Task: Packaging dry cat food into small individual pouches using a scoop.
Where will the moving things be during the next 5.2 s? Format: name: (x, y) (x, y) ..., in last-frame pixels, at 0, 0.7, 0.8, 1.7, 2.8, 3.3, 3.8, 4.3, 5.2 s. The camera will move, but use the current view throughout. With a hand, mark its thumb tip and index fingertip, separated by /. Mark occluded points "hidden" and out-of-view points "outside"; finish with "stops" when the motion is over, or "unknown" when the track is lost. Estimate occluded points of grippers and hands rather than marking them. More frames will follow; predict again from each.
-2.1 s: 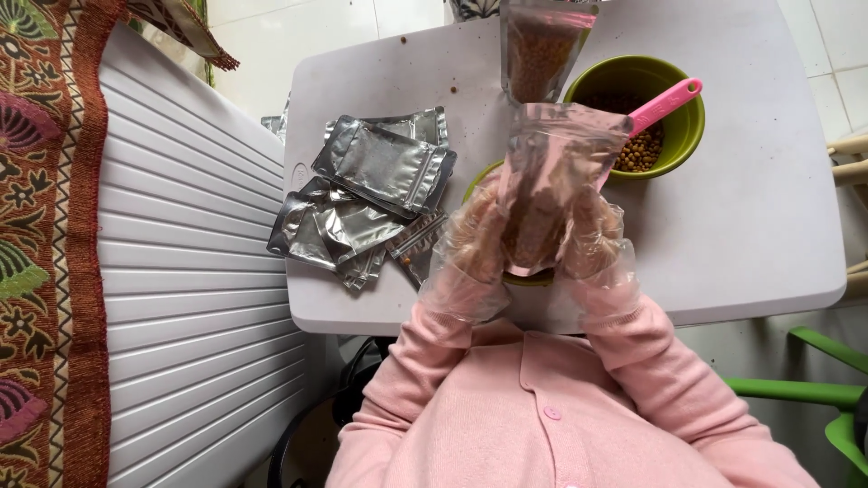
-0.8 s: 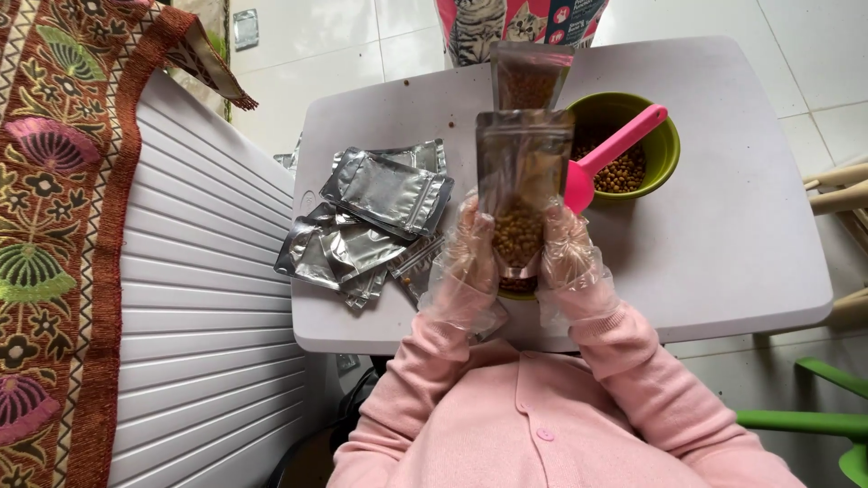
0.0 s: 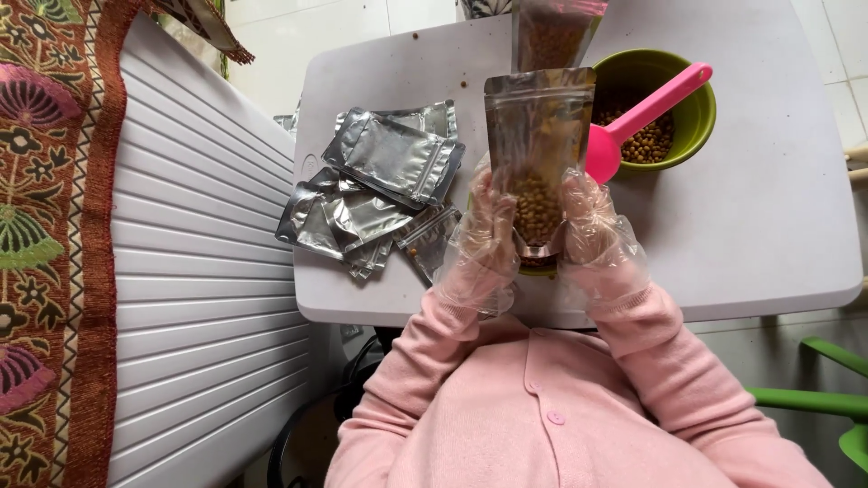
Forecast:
clear-front silver zip pouch with kibble: (538, 163) (537, 161) (536, 164) (537, 164) (569, 129) (568, 124) (570, 122) (576, 117) (556, 136)
left hand: (523, 199)/(508, 150) (504, 195)/(501, 166) (518, 196)/(506, 159) (532, 198)/(508, 158) (567, 181)/(544, 133) (548, 177)/(541, 139) (578, 144)/(552, 113) (589, 143)/(564, 110) (568, 166)/(546, 129)
right hand: (555, 177)/(542, 162) (570, 175)/(550, 156) (530, 185)/(543, 156) (552, 196)/(556, 159) (566, 150)/(594, 133) (566, 142)/(580, 124) (567, 143)/(588, 125) (572, 148)/(601, 105) (559, 146)/(574, 148)

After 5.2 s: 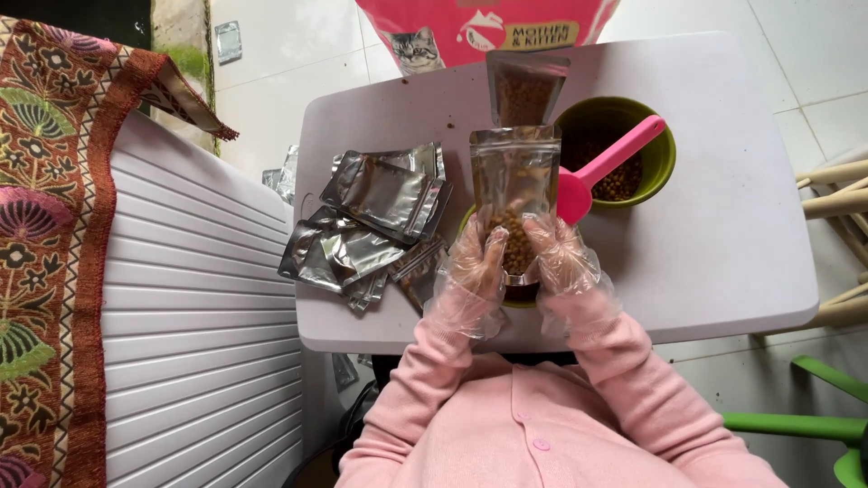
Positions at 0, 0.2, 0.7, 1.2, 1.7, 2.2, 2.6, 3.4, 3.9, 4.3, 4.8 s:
left hand: (529, 231)/(507, 197) (511, 237)/(495, 206) (523, 227)/(499, 200) (522, 223)/(499, 194) (503, 224)/(503, 213) (503, 248)/(492, 225) (493, 257)/(498, 243) (495, 246)/(479, 228) (505, 237)/(494, 221) (499, 238)/(493, 224) (500, 247)/(487, 224)
right hand: (518, 215)/(533, 215) (513, 226)/(525, 226) (523, 224)/(538, 221) (536, 213)/(545, 210) (543, 207)/(544, 199) (518, 217)/(526, 214) (531, 223)/(528, 225) (525, 223)/(525, 226) (527, 217)/(524, 214) (519, 217)/(517, 212) (524, 217)/(520, 208)

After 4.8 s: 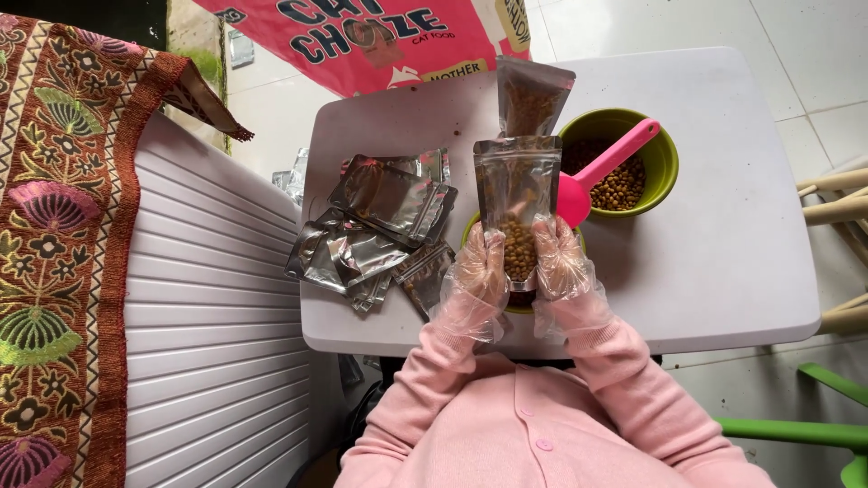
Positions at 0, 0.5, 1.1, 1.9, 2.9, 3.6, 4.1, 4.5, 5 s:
clear-front silver zip pouch with kibble: (518, 213) (517, 212) (518, 219) (517, 217) (505, 219) (504, 226) (497, 227) (497, 231) (504, 228)
left hand: (509, 246)/(496, 224) (504, 239)/(497, 226) (514, 241)/(501, 223) (512, 235)/(506, 220) (505, 240)/(491, 220) (478, 240)/(463, 217) (486, 256)/(461, 240) (491, 266)/(480, 234) (494, 252)/(478, 228)
right hand: (533, 217)/(529, 209) (527, 216)/(526, 209) (528, 213)/(525, 206) (532, 218)/(529, 208) (521, 224)/(520, 214) (508, 222)/(507, 212) (508, 228)/(504, 221) (512, 238)/(512, 235) (510, 226)/(514, 225)

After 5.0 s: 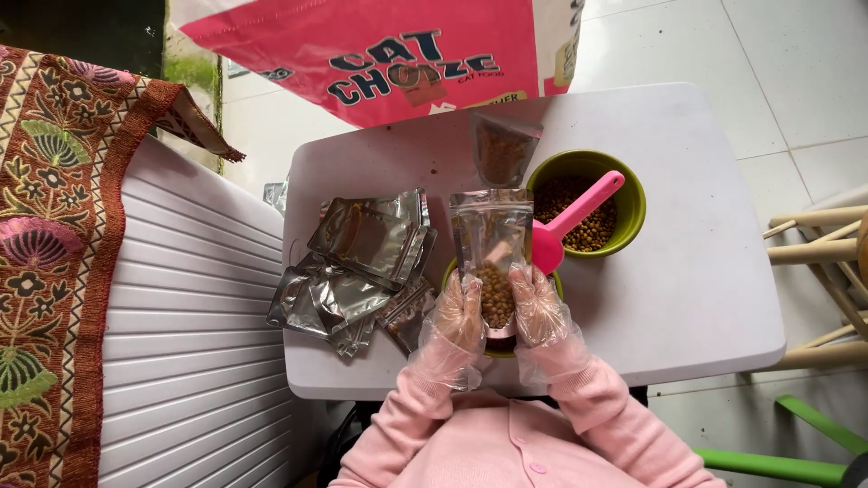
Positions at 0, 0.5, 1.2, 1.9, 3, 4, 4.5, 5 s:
left hand: (483, 286)/(468, 260) (453, 289)/(470, 267) (469, 296)/(462, 265) (464, 291)/(468, 264) (469, 296)/(451, 269) (471, 298)/(458, 274) (449, 303)/(462, 284) (467, 286)/(470, 265)

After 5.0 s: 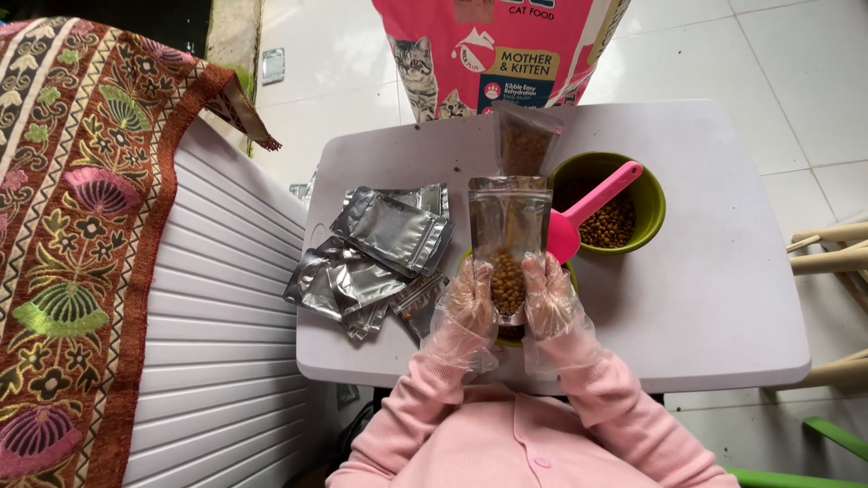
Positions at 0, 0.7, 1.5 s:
clear-front silver zip pouch with kibble: (509, 251) (526, 225) (521, 230)
left hand: (490, 271)/(492, 253) (502, 248)/(505, 247) (499, 252)/(513, 257)
right hand: (522, 259)/(513, 254) (553, 230)/(543, 249) (544, 245)/(535, 256)

